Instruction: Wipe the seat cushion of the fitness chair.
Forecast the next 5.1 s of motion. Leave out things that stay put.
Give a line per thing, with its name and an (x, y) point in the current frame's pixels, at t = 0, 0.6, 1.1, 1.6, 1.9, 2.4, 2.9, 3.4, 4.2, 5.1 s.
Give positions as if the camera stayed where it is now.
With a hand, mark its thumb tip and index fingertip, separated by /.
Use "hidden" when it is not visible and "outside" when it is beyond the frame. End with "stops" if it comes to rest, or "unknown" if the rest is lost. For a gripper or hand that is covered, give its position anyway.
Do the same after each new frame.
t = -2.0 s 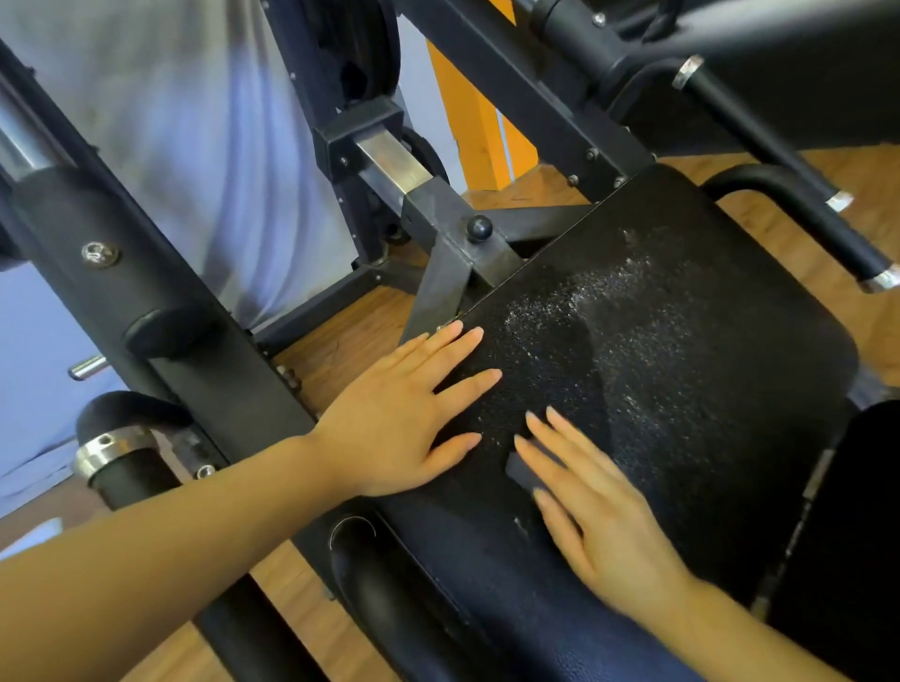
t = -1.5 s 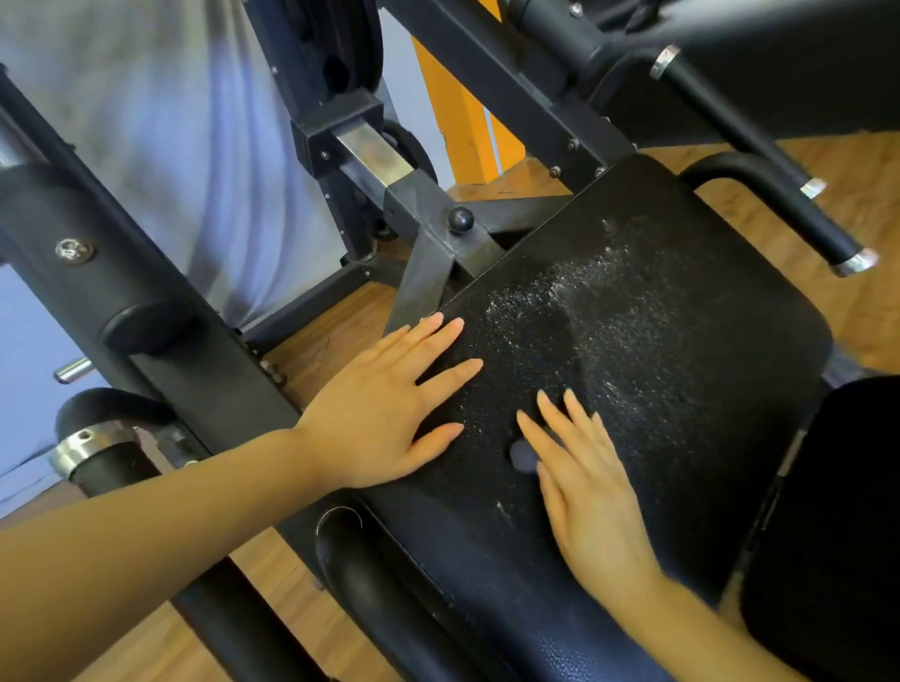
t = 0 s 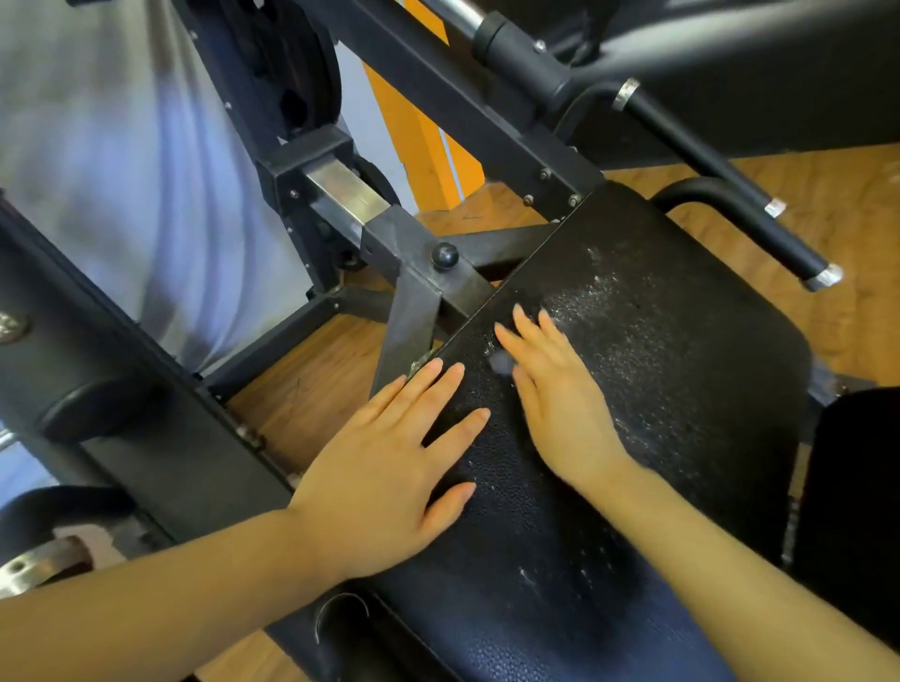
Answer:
blue and gray cleaning cloth: (510, 368) (512, 351) (506, 356) (484, 366) (534, 444) (499, 408) (498, 402) (507, 365) (584, 429) (582, 429)
left hand: (466, 477)/(472, 409) (468, 475)/(488, 424) (466, 476)/(488, 432) (465, 478)/(476, 441) (478, 559)/(507, 493) (475, 558)/(507, 504) (473, 558)/(504, 512) (475, 560)/(503, 515) (477, 558)/(507, 513) (493, 526)/(514, 463)
right hand: (518, 361)/(499, 317) (494, 297)/(475, 259) (490, 305)/(467, 264) (475, 326)/(447, 283) (531, 426)/(496, 365) (504, 398)/(467, 342) (493, 360)/(453, 316) (503, 325)/(472, 276) (585, 395)/(556, 339) (581, 400)/(552, 347)

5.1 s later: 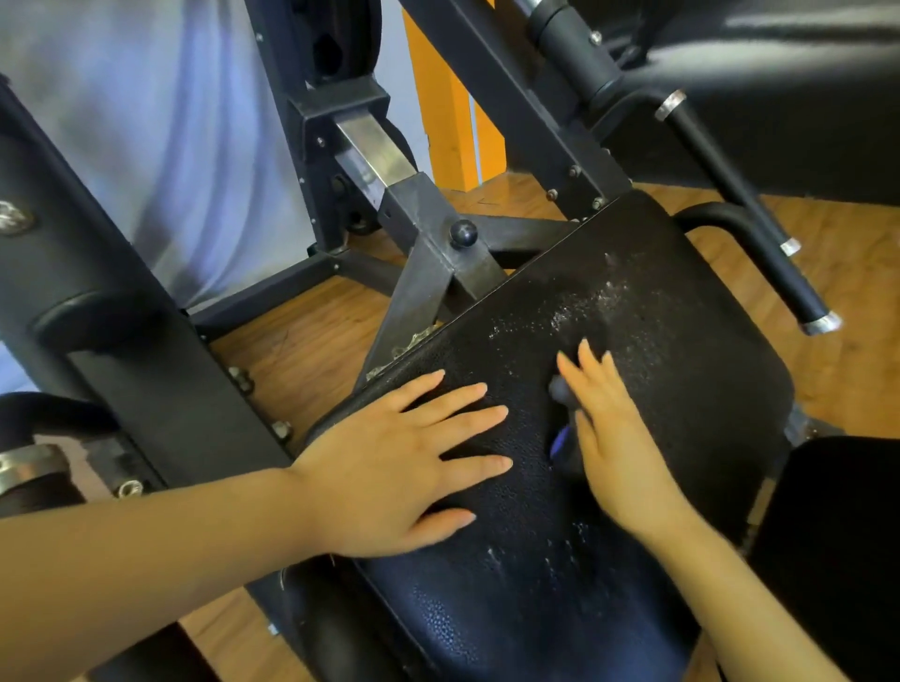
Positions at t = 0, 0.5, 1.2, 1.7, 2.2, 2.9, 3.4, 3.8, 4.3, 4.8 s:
blue and gray cleaning cloth: (571, 427) (566, 433) (533, 317) (554, 336) (565, 337) (558, 365) (509, 346) (475, 312) (569, 444) (546, 405)
left hand: (471, 505)/(501, 449) (479, 488)/(502, 418) (482, 488)/(504, 421) (481, 485)/(503, 419) (481, 485)/(503, 420) (480, 486)/(504, 412) (475, 501)/(490, 462) (475, 513)/(500, 464) (580, 429)/(599, 375) (538, 458)/(552, 423)
right hand: (575, 400)/(557, 343) (574, 407)/(559, 345) (542, 282)/(529, 229) (566, 310)/(552, 256) (570, 317)/(569, 263) (571, 353)/(554, 295) (516, 331)/(499, 280) (482, 279)/(460, 246) (623, 388)/(659, 331) (584, 379)/(591, 332)

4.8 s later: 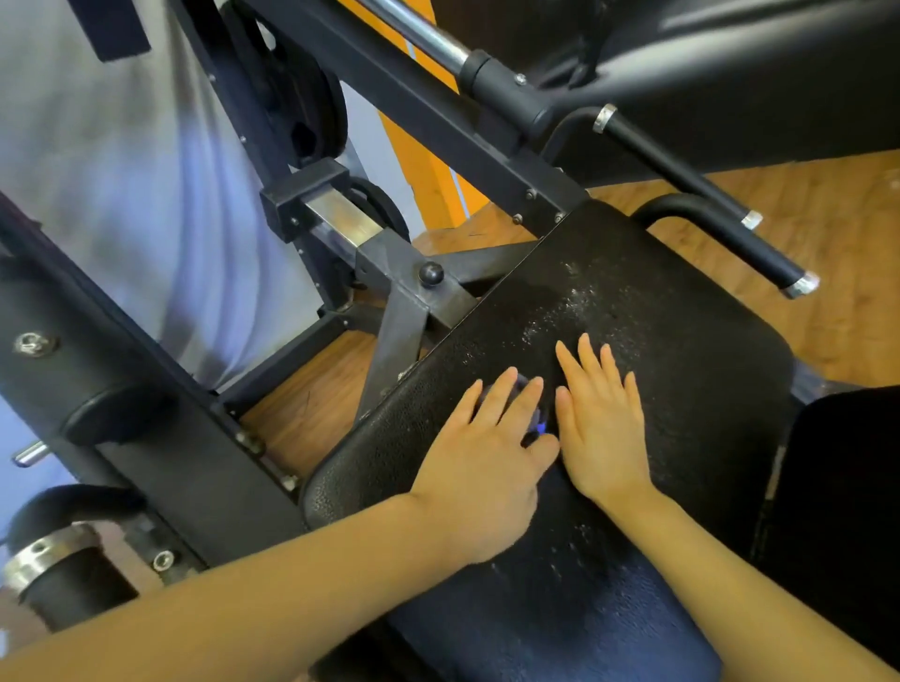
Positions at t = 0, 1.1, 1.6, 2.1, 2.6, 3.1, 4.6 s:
blue and gray cleaning cloth: (527, 416) (525, 330) (496, 359) (489, 386) (469, 426) (430, 493) (463, 431)
left hand: (527, 468)/(537, 432) (535, 332)/(560, 281) (475, 381)/(500, 350) (468, 394)/(508, 351) (450, 433)/(508, 395) (401, 501)/(455, 492) (455, 446)/(487, 430)
right hand: (562, 385)/(561, 340) (533, 369)/(555, 322) (545, 373)/(573, 328) (545, 374)/(571, 330) (539, 398)/(545, 348) (537, 417)/(531, 369) (535, 421)/(527, 369)

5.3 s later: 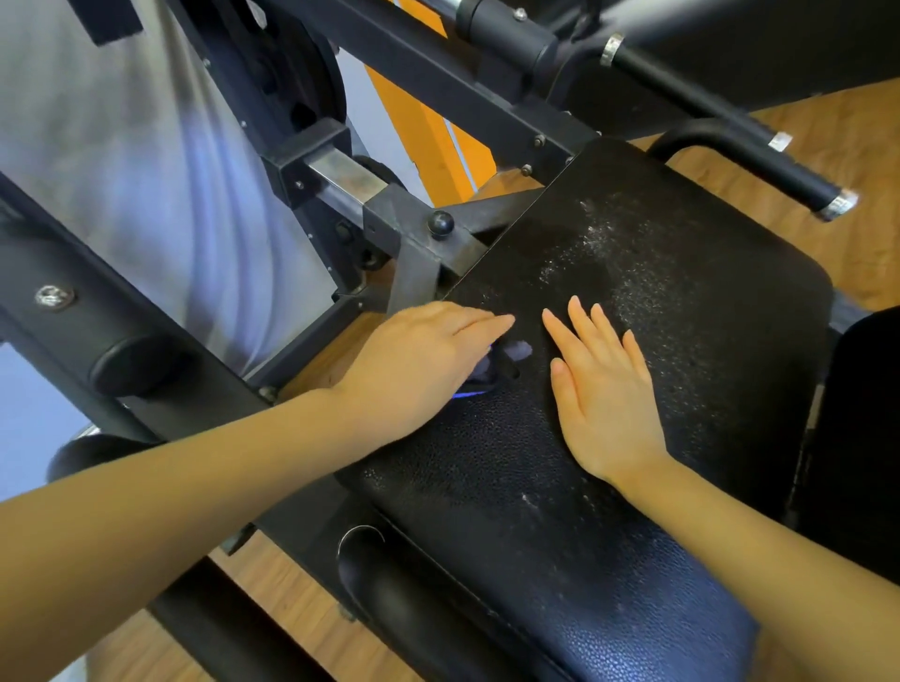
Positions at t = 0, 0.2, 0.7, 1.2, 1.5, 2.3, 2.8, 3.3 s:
blue and gray cleaning cloth: (481, 371) (479, 344) (518, 453) (510, 440) (552, 517) (577, 523) (604, 569) (610, 481)
left hand: (478, 355)/(498, 324) (490, 350)/(501, 311) (514, 472)/(534, 448) (496, 458)/(524, 440) (545, 538)/(571, 517) (574, 553)/(602, 545) (595, 592)/(618, 582) (601, 508)/(615, 503)
right hand: (557, 357)/(549, 309) (558, 355)/(549, 307) (561, 359)/(550, 311) (562, 357)/(550, 310) (602, 380)/(587, 331) (645, 369)/(631, 324) (632, 381)/(618, 335) (631, 381)/(617, 334)

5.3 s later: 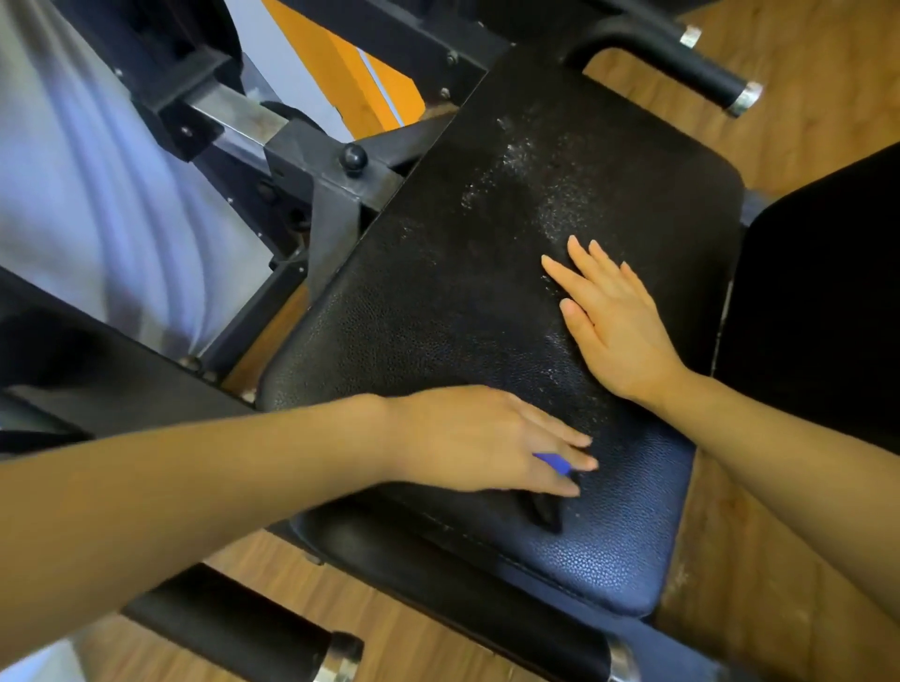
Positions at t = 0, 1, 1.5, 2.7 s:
blue and gray cleaning cloth: (547, 471) (581, 480) (569, 340) (583, 461)
left hand: (569, 508)/(595, 490) (577, 494)/(603, 497) (564, 365)/(583, 358) (579, 473)/(597, 479)
right hand: (566, 297)/(546, 258) (572, 293)/(552, 255) (605, 262)/(593, 232) (579, 284)/(575, 238)

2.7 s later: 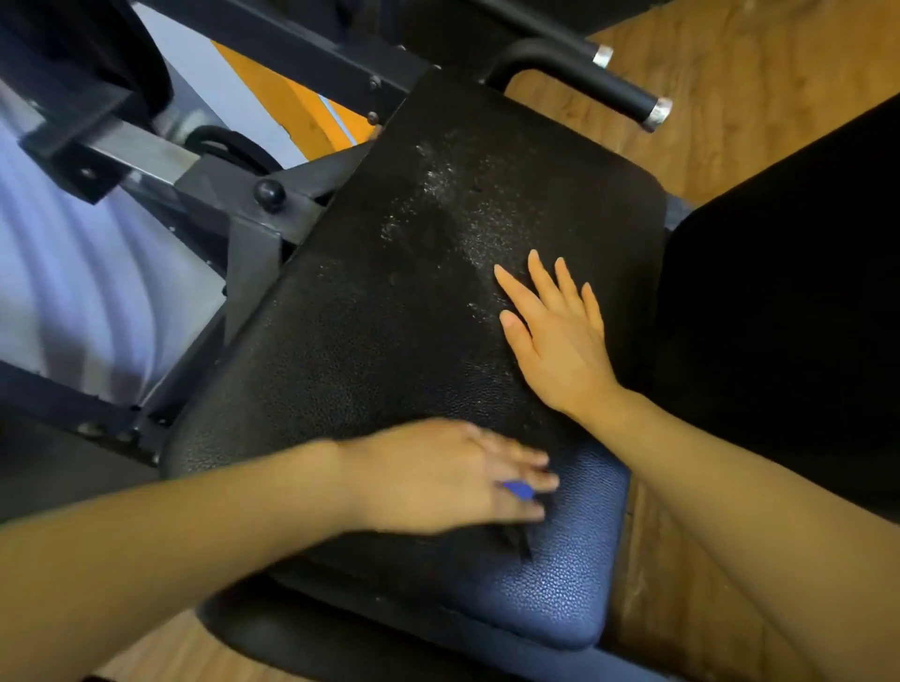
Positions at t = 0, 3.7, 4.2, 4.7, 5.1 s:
blue and gray cleaning cloth: (513, 495) hidden hidden (408, 427) (368, 368)

